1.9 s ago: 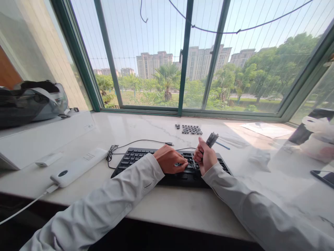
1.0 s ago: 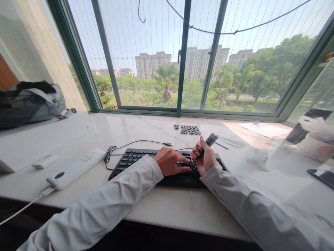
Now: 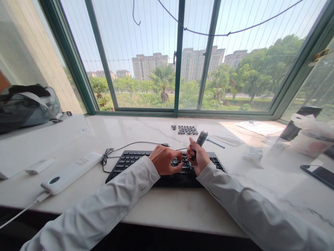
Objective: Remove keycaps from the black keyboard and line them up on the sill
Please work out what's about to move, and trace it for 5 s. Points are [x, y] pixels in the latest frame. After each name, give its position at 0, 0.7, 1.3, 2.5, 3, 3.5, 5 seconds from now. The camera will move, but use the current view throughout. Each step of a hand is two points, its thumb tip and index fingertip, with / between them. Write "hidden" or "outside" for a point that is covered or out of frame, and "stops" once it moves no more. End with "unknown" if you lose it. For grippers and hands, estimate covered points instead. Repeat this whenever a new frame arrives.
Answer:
dark gray keycap puller tool: [199, 145] [199, 147] [199, 148] [204, 145] [204, 147] hidden [216, 135]
wide black keycap: hidden hidden hidden [187, 169] [186, 168] [185, 168] [179, 153]
left hand: [181, 164]/[180, 161] [186, 172]/[187, 166] [186, 171]/[186, 166] [187, 171]/[187, 166] [186, 174]/[187, 166] [186, 170]/[187, 166] [183, 154]/[181, 152]
right hand: [188, 136]/[194, 150] [189, 141]/[192, 155] [188, 143]/[189, 157] [192, 137]/[197, 150] [193, 140]/[197, 155] unknown

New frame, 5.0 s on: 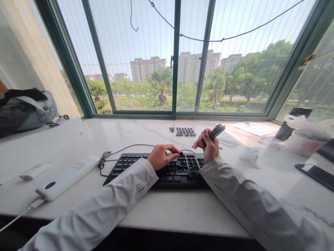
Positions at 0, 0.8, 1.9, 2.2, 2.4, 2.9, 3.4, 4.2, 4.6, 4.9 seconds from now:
dark gray keycap puller tool: [212, 136] [197, 140] [191, 150] [190, 150] [191, 148] [190, 148] [190, 149] [188, 147] [186, 152] [189, 141]
wide black keycap: [177, 154] [178, 150] [177, 147] [177, 147] [178, 145] [177, 145] [177, 144] [178, 146] [176, 148] [168, 141]
left hand: [181, 155]/[179, 154] [181, 154]/[178, 146] [179, 149]/[174, 147] [179, 149]/[174, 146] [180, 149]/[174, 141] [177, 146]/[176, 144] [177, 147]/[176, 144] [179, 149]/[178, 146] [177, 153]/[178, 149] [169, 145]/[168, 142]
right hand: [204, 129]/[203, 139] [187, 141]/[191, 144] [184, 151]/[182, 149] [183, 150]/[182, 149] [184, 149]/[183, 147] [184, 149]/[183, 145] [185, 149]/[183, 146] [184, 149]/[182, 147] [186, 152]/[179, 147] [187, 143]/[187, 141]

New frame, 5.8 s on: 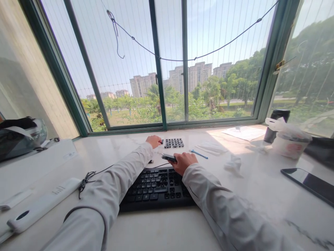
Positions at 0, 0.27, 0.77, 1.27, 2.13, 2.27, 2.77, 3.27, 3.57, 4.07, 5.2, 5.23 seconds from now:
dark gray keycap puller tool: [170, 158] [169, 159] [170, 158] [181, 145] [171, 162] [173, 162] [171, 163] [173, 162] [173, 162] [171, 163] [172, 166] [172, 166]
left hand: [161, 144]/[161, 143] [161, 145]/[161, 144] [161, 143]/[161, 142] [156, 162]/[157, 162] [163, 187]/[165, 185] [164, 186]/[166, 184] [163, 185]/[164, 186] [159, 181]/[159, 183] [161, 184]/[160, 185] [160, 188]/[159, 188] [163, 194]/[164, 188] [162, 194]/[164, 188]
right hand: [170, 161]/[175, 161] [169, 162]/[175, 161] [170, 160]/[176, 160] [172, 142]/[177, 154] [166, 154]/[169, 168] [168, 153]/[170, 167] [167, 154]/[166, 169] [164, 158]/[168, 162] [165, 160]/[168, 165] [162, 162]/[166, 169] [158, 165]/[167, 178] [158, 165]/[167, 178]

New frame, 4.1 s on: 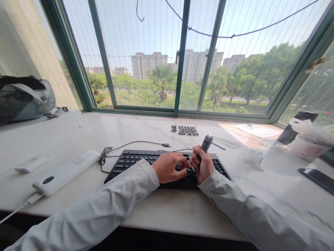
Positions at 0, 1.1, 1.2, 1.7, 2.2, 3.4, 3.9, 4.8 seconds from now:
dark gray keycap puller tool: [204, 149] [207, 151] [207, 151] [207, 154] hidden [204, 160] [201, 163] [192, 155]
long black keycap: hidden [188, 172] [187, 172] [189, 173] [189, 173] [188, 173] [187, 173] [180, 150]
left hand: [187, 170]/[184, 170] [190, 176]/[189, 171] [190, 176]/[188, 171] [191, 176]/[188, 171] [191, 177]/[189, 171] [190, 175]/[188, 171] [188, 175]/[186, 170] [185, 153]/[186, 149]
right hand: [193, 147]/[196, 154] [193, 149]/[198, 162] stops

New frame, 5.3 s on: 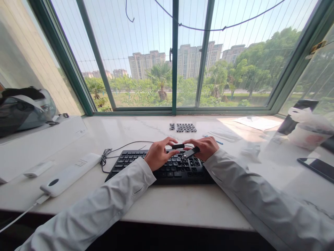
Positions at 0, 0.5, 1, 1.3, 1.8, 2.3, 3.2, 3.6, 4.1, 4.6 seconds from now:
dark gray keycap puller tool: [192, 152] [193, 141] [193, 140] [193, 140] [191, 143] [188, 143] [202, 128] [201, 128] stops
long black keycap: [178, 146] [180, 144] [179, 145] [178, 144] [177, 146] [174, 144] [172, 129] stops
left hand: [180, 151]/[177, 143] [177, 144]/[178, 143] [176, 142]/[178, 143] [178, 147]/[178, 143] [177, 148]/[176, 144] [173, 148]/[173, 142] [169, 132]/[169, 130] [170, 132]/[171, 129] stops
right hand: [185, 149]/[184, 143] [184, 145]/[185, 149] [184, 143]/[184, 150] [184, 143]/[185, 149] [183, 145]/[191, 150] [188, 146]/[185, 141] [203, 131]/[204, 132] stops

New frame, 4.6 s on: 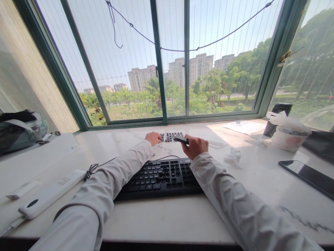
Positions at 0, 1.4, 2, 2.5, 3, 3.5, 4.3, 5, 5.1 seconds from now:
dark gray keycap puller tool: [182, 140] [183, 141] [181, 143] [181, 142] [187, 143] [172, 149] [168, 156] [163, 160] [163, 160]
left hand: [161, 142]/[161, 140] [156, 144]/[160, 142] [157, 144]/[162, 141] [157, 141]/[161, 138] [165, 162]/[166, 163] [165, 166]/[167, 172] [159, 180]/[157, 181] [154, 184]/[151, 186] [153, 184]/[151, 187]
right hand: [183, 141]/[186, 143] [183, 144]/[185, 145] [182, 144]/[184, 145] [180, 142]/[183, 145] [180, 134]/[183, 148] [165, 145]/[167, 147] [158, 151]/[164, 162] [149, 159]/[158, 169] [150, 159]/[159, 169]

